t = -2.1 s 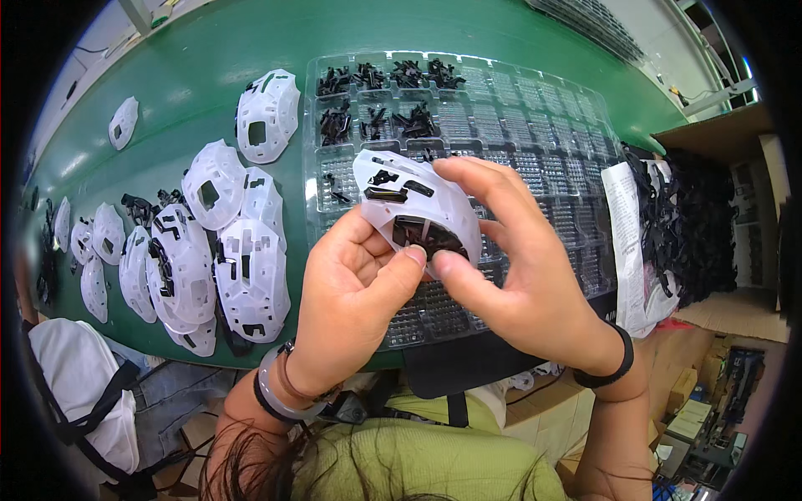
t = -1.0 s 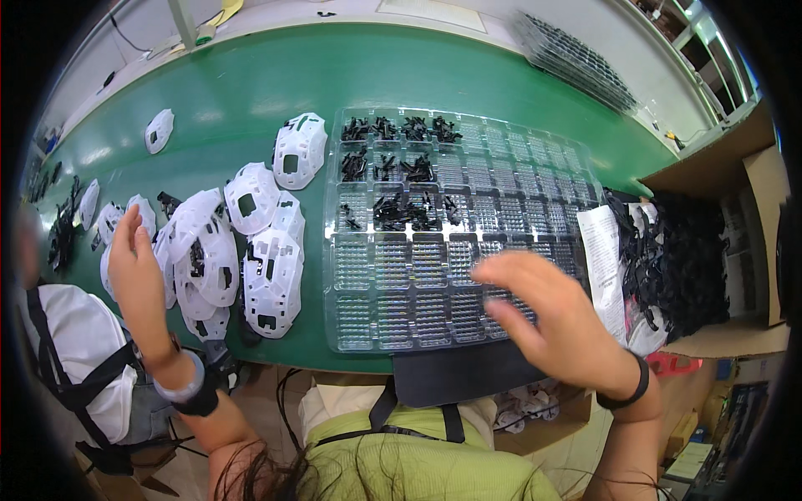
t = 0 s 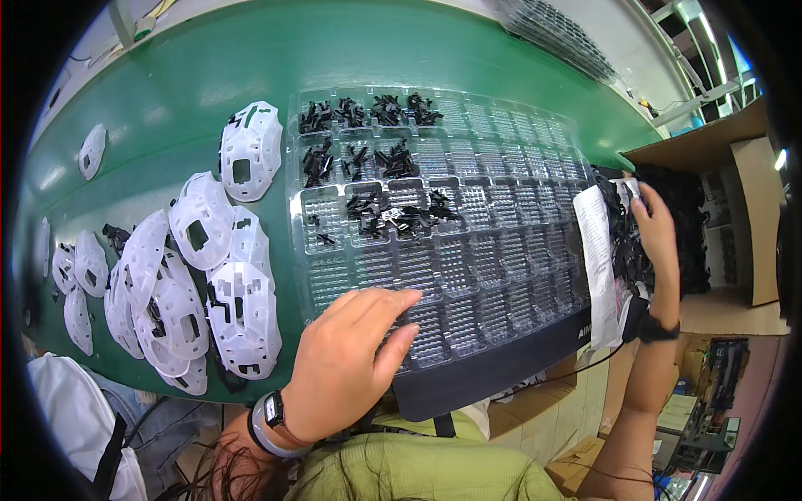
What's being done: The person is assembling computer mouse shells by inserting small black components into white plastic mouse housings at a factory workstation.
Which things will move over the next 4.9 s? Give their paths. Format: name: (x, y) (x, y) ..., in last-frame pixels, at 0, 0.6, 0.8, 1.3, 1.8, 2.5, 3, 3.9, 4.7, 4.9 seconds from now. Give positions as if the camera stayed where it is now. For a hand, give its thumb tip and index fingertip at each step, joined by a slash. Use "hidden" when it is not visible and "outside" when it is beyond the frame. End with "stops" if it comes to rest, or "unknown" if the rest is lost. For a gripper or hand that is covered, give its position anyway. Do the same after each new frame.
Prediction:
black plastic mouse frame: hidden (634, 223) (568, 220) (448, 244) stops
white mouse shell: hidden hidden hidden hidden hidden hidden hidden hidden (598, 408) (680, 352)
white mouse shell: hidden hidden hidden hidden hidden hidden hidden hidden (608, 405) (696, 352)
white mouse shell: hidden hidden hidden hidden hidden hidden hidden hidden (603, 406) (687, 349)
white mouse shell: hidden hidden hidden hidden hidden hidden hidden hidden (597, 410) (677, 355)
white mouse shell: hidden hidden hidden hidden hidden hidden hidden hidden (583, 408) (657, 351)
left hand: (406, 330)/(412, 297) (422, 333)/(428, 294) (462, 326)/(435, 242) (394, 267)/(403, 231) (413, 280)/(408, 243) (404, 309)/(402, 261) (445, 391)/(475, 377) (464, 388)/(498, 375) (463, 394)/(506, 375) (464, 408)/(502, 382)
right hand: (636, 199)/(640, 184) (650, 222)/(652, 219) (614, 234)/(616, 223) (584, 251)/(582, 234) (484, 220)/(484, 193) (658, 351)/(668, 350) (466, 312)/(485, 304) (435, 323)/(451, 320) (593, 412)/(613, 413) (663, 374)/(697, 356)

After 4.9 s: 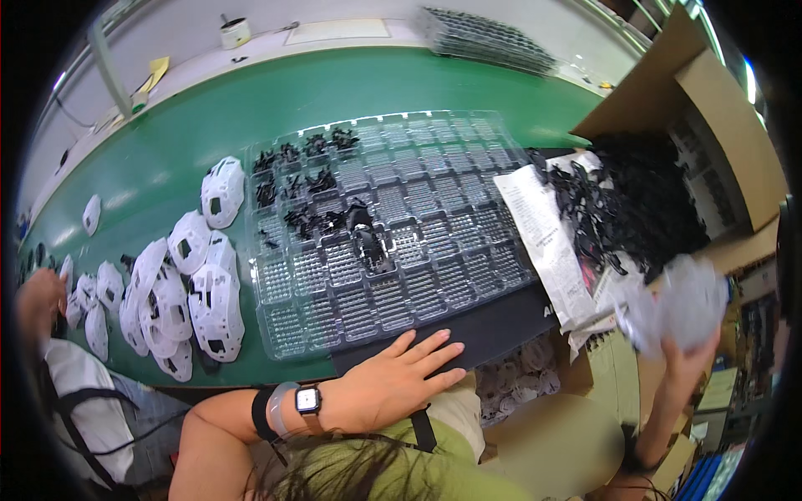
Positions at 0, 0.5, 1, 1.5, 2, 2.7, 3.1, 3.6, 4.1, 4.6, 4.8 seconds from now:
black plastic mouse frame: (366, 237) (366, 237) (366, 237) (366, 237) (386, 246) (383, 231) stops
white mouse shell: (677, 308) (468, 179) (469, 195) (291, 233) (229, 224) (246, 238) (280, 241) (318, 247) (322, 247) (300, 250) (266, 294)
white mouse shell: (689, 298) (460, 127) (388, 122) stops
white mouse shell: (684, 303) (469, 141) (456, 130) stops
white mouse shell: (672, 311) (468, 161) (457, 157) (457, 202) stops
white mouse shell: (654, 317) (487, 168) (516, 165) stops
small black plastic insert: hidden hidden hidden hidden (357, 208) (352, 203) (348, 159) (292, 214) (291, 238) (273, 278) (240, 318)
left hand: (424, 398)/(459, 369) (410, 397)/(445, 358) (422, 378)/(446, 336) (310, 291)/(285, 246) (240, 252)/(217, 221) (238, 258)/(237, 226) (270, 249)/(269, 224) (309, 255)/(310, 215) (300, 250)/(315, 221) (270, 282)/(279, 242) (220, 327)/(227, 276)
right hand: (661, 337)/(700, 307) (461, 168)/(498, 125) (498, 219)/(490, 184) (396, 200)/(384, 168) (408, 225)/(400, 202) (361, 209)/(366, 197) (362, 160)/(363, 159) (331, 220)/(302, 201) (335, 266)/(301, 229) (304, 285)/(309, 199) (301, 333)/(286, 248)

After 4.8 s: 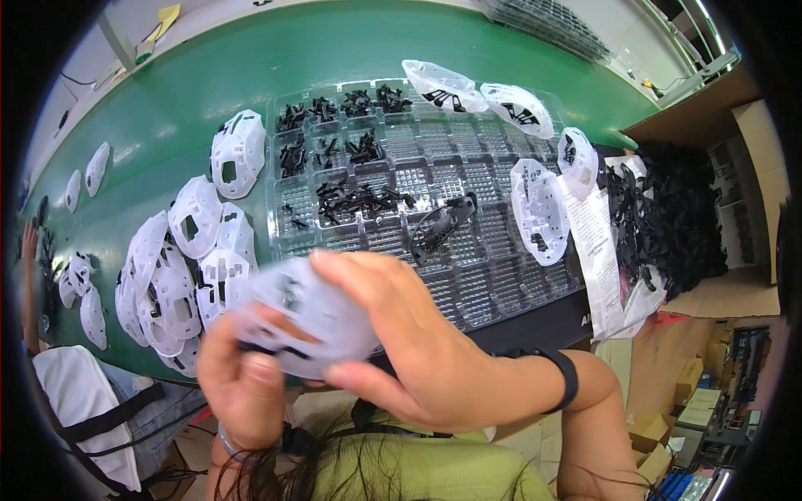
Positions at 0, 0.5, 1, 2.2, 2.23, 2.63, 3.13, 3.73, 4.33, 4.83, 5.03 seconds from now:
white mouse shell: (305, 317) (241, 216) (199, 218) (311, 214) (309, 215) (325, 220) (326, 218) (325, 217) (149, 229) (133, 236) (133, 236)
small black plastic insert: (269, 349) (196, 210) (168, 221) (285, 192) (285, 192) (302, 196) (303, 193) (292, 206) (119, 210) hidden hidden
small black plastic insert: hidden (369, 212) (360, 218) (301, 216) (300, 216) (309, 225) (329, 216) (311, 234) hidden hidden hidden
left hand: (244, 362)/(248, 287) (208, 241)/(218, 209) (183, 255)/(185, 219) (335, 259)/(308, 205) (334, 261)/(308, 207) (333, 258)/(324, 211) (330, 249)/(321, 209) (319, 256)/(317, 212) (109, 218)/(121, 188) (96, 244)/(87, 221) (184, 272)/(159, 217)
right hand: (347, 361)/(336, 262) (382, 219)/(380, 204) (365, 228)/(356, 208) (319, 205)/(337, 208) (316, 208)/(333, 210) (327, 221)/(345, 211) (357, 227)/(367, 210) (350, 259)/(343, 171) (394, 367)/(371, 307) (445, 108)/(447, 77) (458, 116)/(460, 103)

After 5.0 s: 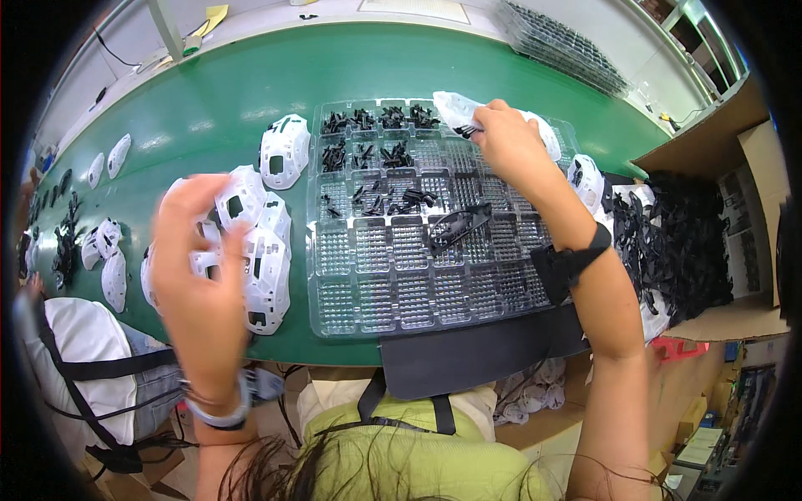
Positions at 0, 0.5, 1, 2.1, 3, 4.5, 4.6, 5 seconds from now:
white mouse shell: (462, 114) (236, 226) (221, 189) (442, 261) (539, 306) stops
cardboard box of white shells: (536, 398) (536, 398) (536, 398) (536, 398) (515, 364) (520, 349) stops
left hand: (232, 232)/(221, 179) (276, 261)/(248, 239) (200, 227)/(229, 178) (418, 246)/(423, 213) (461, 347)/(505, 323) (460, 388)/(505, 368) (447, 377)/(489, 354) (466, 407)/(509, 383)
right hand: (480, 137)/(482, 127) (426, 188)/(421, 159) (433, 203)/(429, 187) (591, 410)/(595, 403) (467, 431)/(469, 426) (625, 401)/(622, 376) outside/(573, 491) outside/(687, 498)

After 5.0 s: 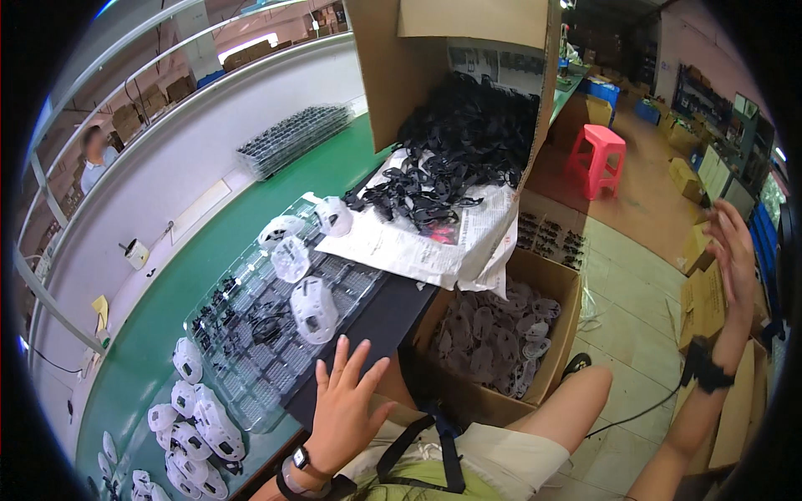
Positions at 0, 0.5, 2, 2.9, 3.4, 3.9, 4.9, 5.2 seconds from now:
cardboard box of white shells: (495, 336) (495, 336) (528, 358) (516, 354) (513, 373) (498, 342) stops
clear plastic tray of black clips: (551, 238) (551, 238) (551, 238) (581, 239) (601, 264) (592, 281) (596, 277) (587, 262)
left hand: (388, 406)/(383, 365) (601, 284)/(606, 265) (469, 336)/(463, 329) (498, 319)/(491, 308) (483, 328)/(472, 317) (551, 249)/(542, 240) (536, 270)/(533, 273) (530, 270)/(529, 272)
right hand: (723, 217)/(714, 201) (592, 244)/(593, 250) (605, 302)/(606, 301) (626, 272)/(622, 277) (647, 310)/(646, 311) (636, 335)/(632, 339) (638, 344)/(641, 340) (635, 338)/(641, 336)

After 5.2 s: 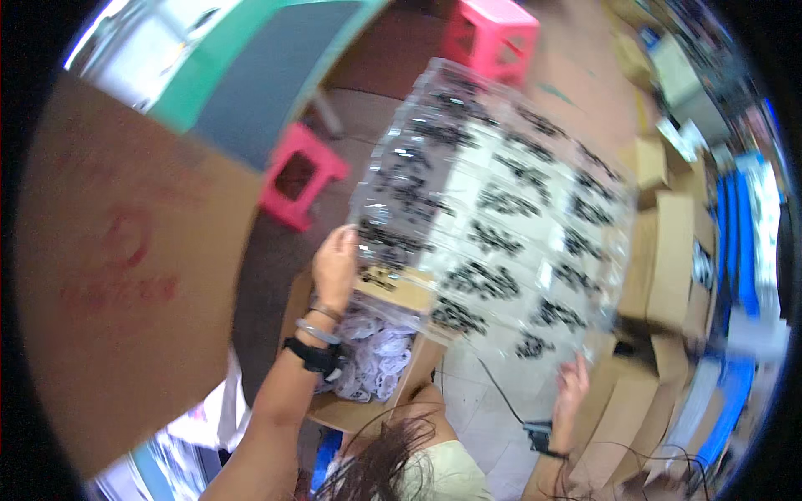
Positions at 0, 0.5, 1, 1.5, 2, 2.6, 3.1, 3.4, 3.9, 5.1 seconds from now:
clear plastic tray of black clips: (495, 219) (497, 163) (525, 176) (527, 200) (498, 205) (562, 266) (558, 260) (540, 265) (476, 344) (201, 279)
left hand: (347, 231)/(348, 226) (355, 260)/(349, 242) (428, 188)/(424, 179) (446, 182)/(441, 176) (433, 171)/(431, 166) (461, 274)/(455, 261) (461, 321)/(454, 301) (446, 406)/(434, 387) (435, 497)/(424, 487) (232, 448)/(226, 437)
right hand: (565, 370)/(575, 351) (587, 295)/(589, 278) (590, 284)/(593, 266) (581, 305)/(583, 293) (573, 263)/(574, 252) (604, 385)/(606, 371) (595, 352)/(601, 330) (600, 352)/(601, 324) (644, 359)/(639, 332) (362, 233)/(332, 175)

